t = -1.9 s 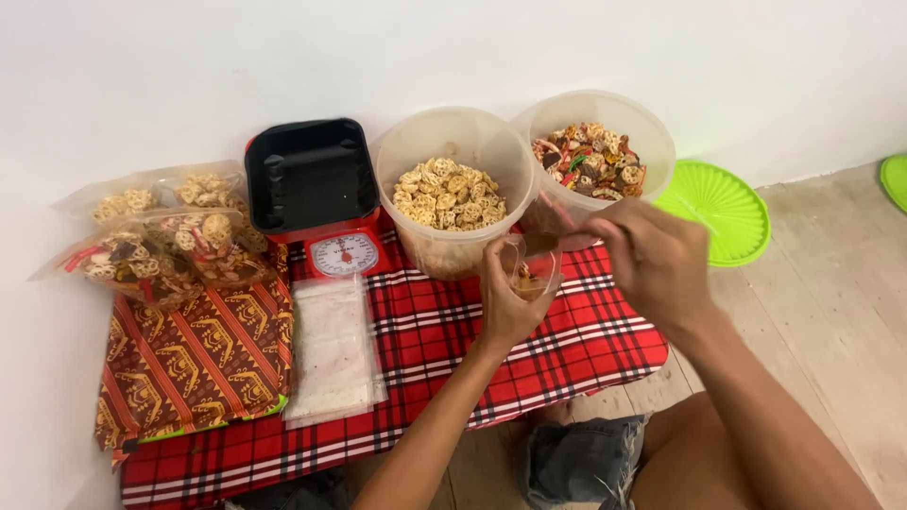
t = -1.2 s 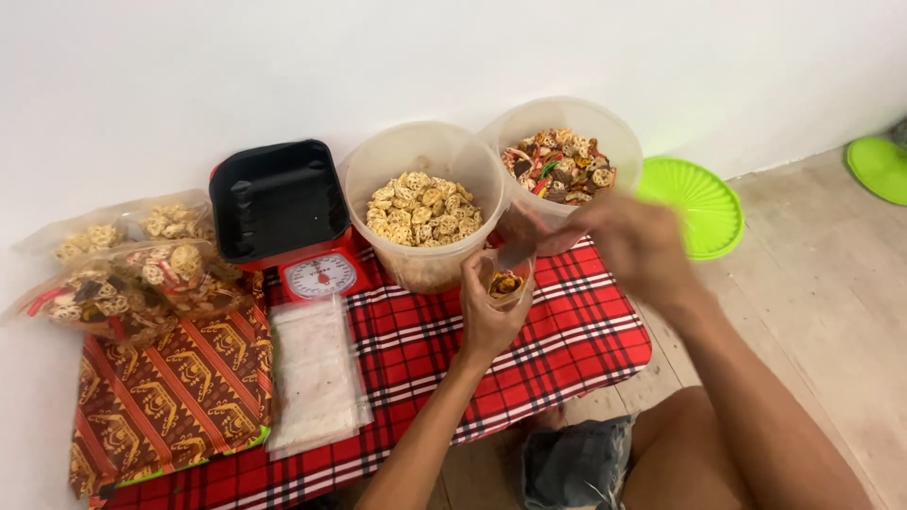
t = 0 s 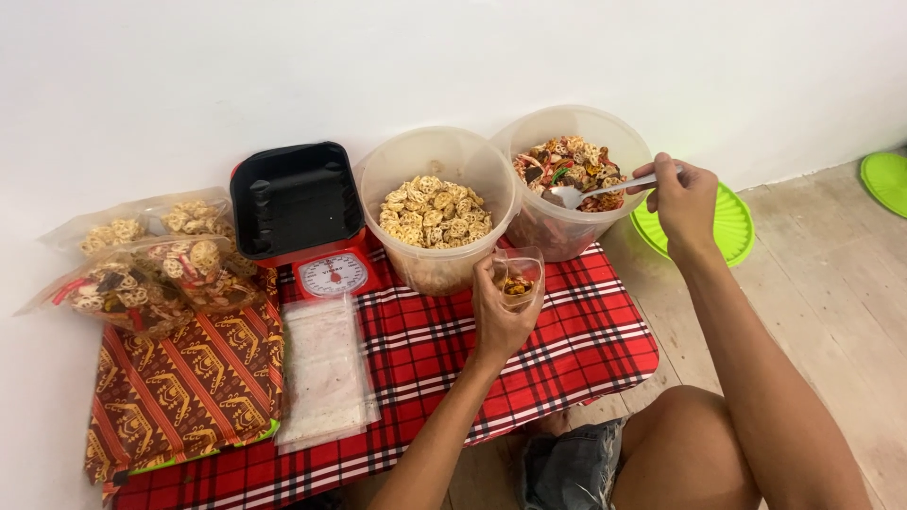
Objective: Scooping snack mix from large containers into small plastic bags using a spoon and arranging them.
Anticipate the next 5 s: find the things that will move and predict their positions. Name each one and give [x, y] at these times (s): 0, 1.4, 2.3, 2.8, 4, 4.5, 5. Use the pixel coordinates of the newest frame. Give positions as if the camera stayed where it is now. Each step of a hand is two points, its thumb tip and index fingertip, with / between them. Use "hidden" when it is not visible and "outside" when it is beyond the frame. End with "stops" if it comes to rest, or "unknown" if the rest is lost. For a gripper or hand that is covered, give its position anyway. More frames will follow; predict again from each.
metal spoon: [602, 190] [537, 254] [542, 255] [535, 264] [596, 186] [608, 182] [594, 210]
left hand: [543, 285]/[510, 261] [548, 288]/[507, 252] [553, 283]/[500, 240] [556, 280]/[510, 238] [562, 291]/[503, 242] [550, 284]/[514, 252] [553, 285]/[509, 242]
right hand: [662, 160]/[636, 174] [540, 246]/[545, 247] [556, 224]/[564, 238] [544, 245]/[548, 257] [633, 155]/[612, 178] [669, 160]/[640, 170] [656, 165]/[632, 186]

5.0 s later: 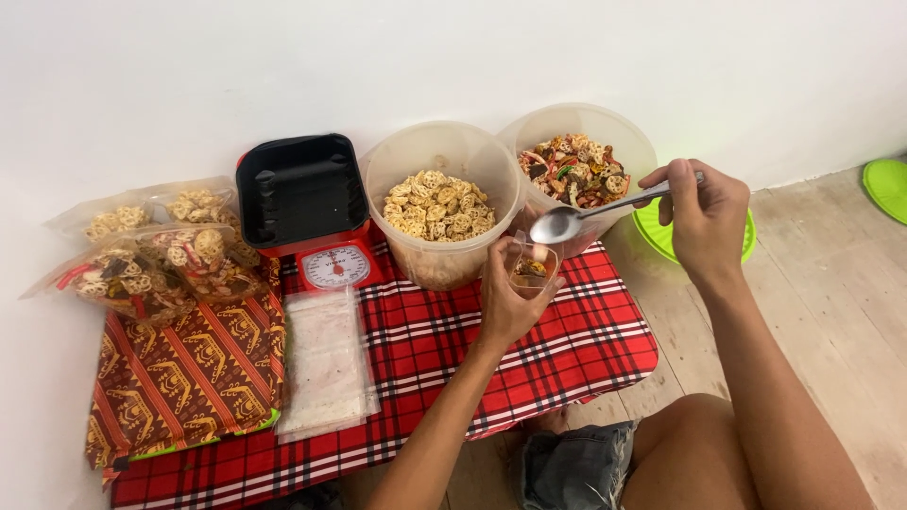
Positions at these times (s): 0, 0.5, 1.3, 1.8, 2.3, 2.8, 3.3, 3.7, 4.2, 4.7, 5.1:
metal spoon: [607, 207] [615, 191] [617, 183] [592, 217] [543, 256] [544, 246] [566, 249] [574, 246] [545, 263] [540, 262] [558, 254]
left hand: [562, 282]/[519, 238] [552, 281]/[521, 253] [552, 281]/[519, 251] [561, 284]/[517, 239] [563, 278]/[518, 241] [558, 288]/[508, 239] [567, 287]/[513, 239] [585, 290]/[514, 230] [569, 284]/[516, 228] [567, 281]/[517, 240] [573, 275]/[504, 235]
right hand: [671, 162]/[646, 184] [632, 165]/[627, 186] [687, 161]/[657, 172] [647, 183]/[628, 198] [558, 247]/[556, 242] [558, 228]/[561, 234] [572, 222]/[580, 234] [591, 212]/[599, 230] [550, 238]/[558, 246] [553, 248]/[552, 244] [573, 215]/[588, 230]

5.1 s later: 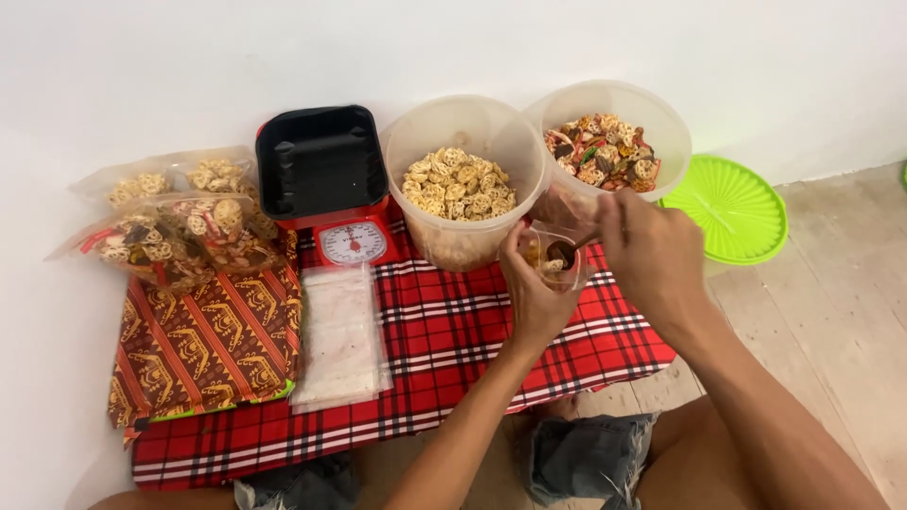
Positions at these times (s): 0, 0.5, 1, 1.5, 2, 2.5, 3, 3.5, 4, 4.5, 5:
metal spoon: [582, 242] [603, 230] [584, 238] [605, 232] [665, 137] [632, 174] [646, 168] [614, 208] [578, 221] [589, 225] [648, 143]
left hand: [597, 265]/[527, 220] [553, 303]/[553, 231] [571, 301]/[554, 250] [562, 288]/[547, 248] [561, 288]/[540, 250] stops
right hand: [602, 201]/[616, 218] [624, 212]/[626, 225] [593, 221]/[598, 232] [623, 211]/[624, 225] [734, 124]/[702, 134] [686, 138]/[653, 162] [722, 143]/[687, 156] [663, 174]/[641, 192] [587, 198]/[594, 209] [609, 215]/[613, 231] [703, 130]/[680, 150]

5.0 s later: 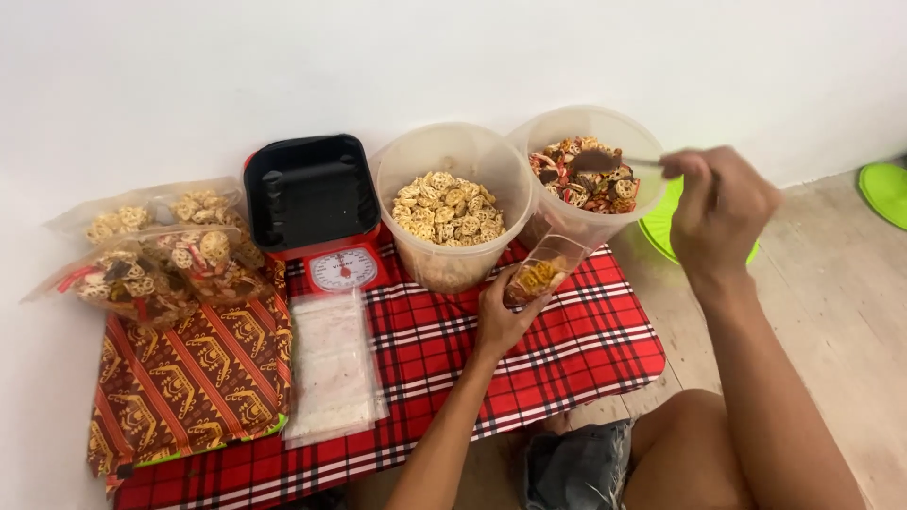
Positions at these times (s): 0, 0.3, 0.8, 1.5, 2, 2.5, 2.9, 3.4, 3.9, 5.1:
metal spoon: [633, 162] [618, 184] [628, 188] [613, 203] [569, 233] [582, 234] [582, 240] [572, 249] [576, 250] [656, 139]
right hand: [685, 149]/[664, 168] [658, 156]/[638, 177] [689, 159]/[658, 174] [680, 166]/[657, 183] [584, 218]/[585, 231] [595, 218]/[596, 234] [606, 201]/[598, 228] [576, 217]/[582, 238] [586, 233]/[588, 250] [719, 125]/[689, 130]

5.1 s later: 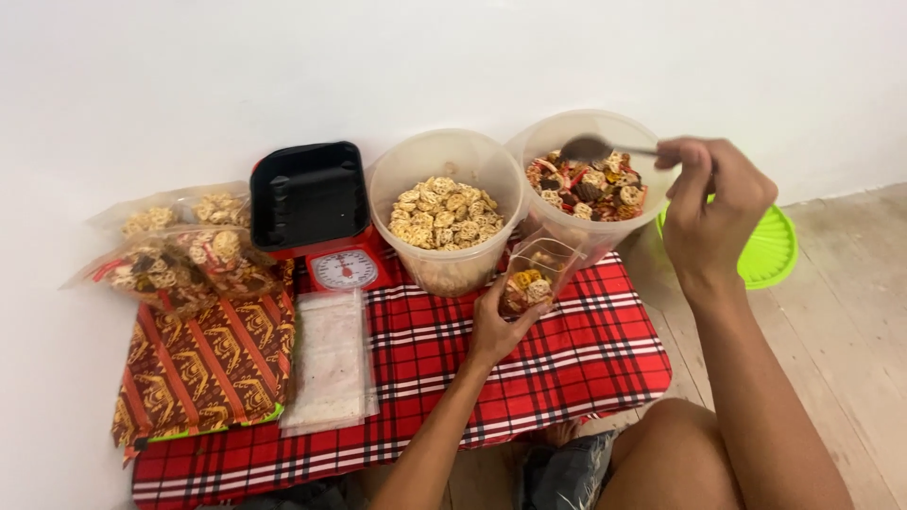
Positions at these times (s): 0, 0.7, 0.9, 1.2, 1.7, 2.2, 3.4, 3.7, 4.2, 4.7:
metal spoon: [628, 150] [630, 198] [621, 196] [628, 188] [611, 196] [619, 196] [628, 191] [640, 186] [639, 193] [640, 179]
right hand: [691, 136]/[662, 141] [685, 171]/[644, 187] [687, 167]/[646, 184] [705, 165]/[659, 176] [650, 167]/[629, 189] [691, 169]/[653, 185] [697, 165]/[655, 183] [715, 162]/[668, 177] [709, 164]/[668, 183] [689, 153]/[662, 172]

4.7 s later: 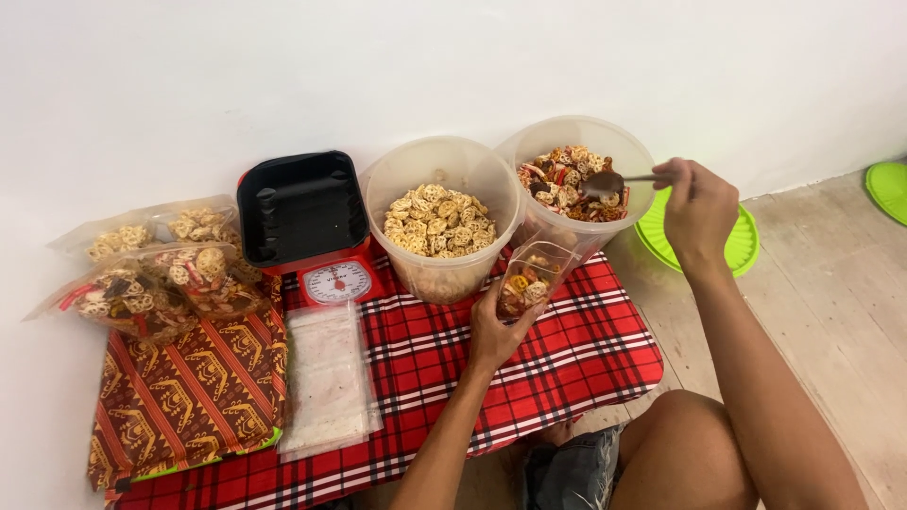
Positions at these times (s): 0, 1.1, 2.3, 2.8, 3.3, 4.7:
metal spoon: [633, 178] [616, 201] [639, 187] [623, 194] [619, 197] [557, 264]
left hand: [546, 307]/[523, 286] [547, 306]/[524, 284] [548, 308]/[525, 285] [569, 285]/[547, 244] [554, 293]/[537, 261] [555, 299]/[542, 264]
right hand: [680, 152]/[654, 171] [682, 159]/[643, 181] [705, 164]/[663, 179] [700, 168]/[661, 183] [691, 163]/[653, 181] [568, 252]/[565, 258]

